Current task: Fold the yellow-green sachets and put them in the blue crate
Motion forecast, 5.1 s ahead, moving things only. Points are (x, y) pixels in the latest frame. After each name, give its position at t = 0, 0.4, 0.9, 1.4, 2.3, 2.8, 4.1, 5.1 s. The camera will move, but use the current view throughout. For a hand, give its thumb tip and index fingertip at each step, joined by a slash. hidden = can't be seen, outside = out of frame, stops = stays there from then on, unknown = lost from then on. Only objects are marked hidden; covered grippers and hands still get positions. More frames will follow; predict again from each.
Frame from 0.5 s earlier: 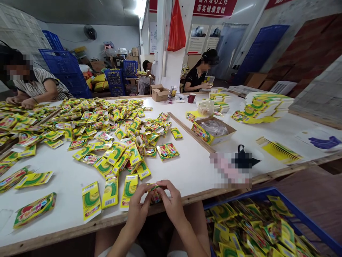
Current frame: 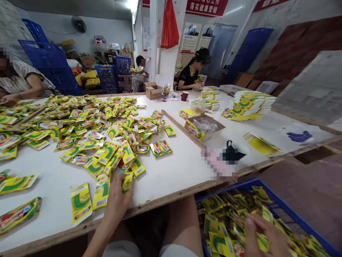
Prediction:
yellow-green sachet: (126, 183) (141, 203) (141, 202) (136, 206) (149, 190) (150, 190) (160, 189) hidden
left hand: (131, 187)/(127, 175) (140, 209)/(141, 189) (141, 208)/(142, 190) (130, 219)/(134, 193) (147, 184)/(149, 178) (147, 182)/(149, 178) (144, 187)/(144, 179) (142, 191)/(140, 185)

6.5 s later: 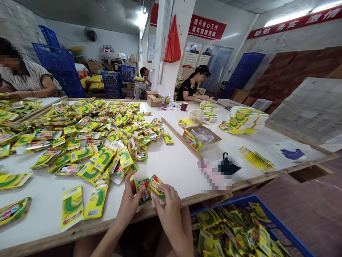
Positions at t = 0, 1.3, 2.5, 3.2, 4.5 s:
yellow-green sachet: (143, 190) (138, 196) hidden hidden hidden
yellow-green sachet: (158, 186) (159, 185) (159, 185) (145, 192) (146, 194)
left hand: (145, 184)/(138, 172) (137, 187)/(139, 183) (136, 194)/(137, 190) (140, 193)/(137, 181) (145, 181)/(146, 180)
right hand: (154, 196)/(156, 187) (142, 185)/(139, 184) (166, 188)/(168, 180) (150, 194)/(149, 181) (148, 178)/(147, 180)

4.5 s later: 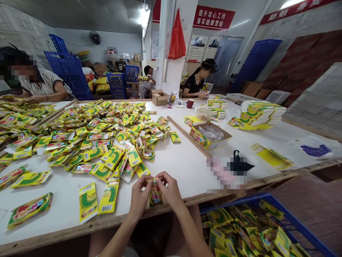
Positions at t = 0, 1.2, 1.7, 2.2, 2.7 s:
yellow-green sachet: (134, 157) (134, 167) (151, 191) (146, 193) (144, 194)
left hand: (153, 180)/(154, 179) (134, 167)/(131, 160) (148, 190)/(148, 177) (141, 187)/(144, 179) (142, 185)/(143, 182)
right hand: (156, 177)/(155, 179) (171, 197)/(172, 193) (155, 187)/(156, 182) (152, 185)/(150, 180) (148, 184)/(146, 182)

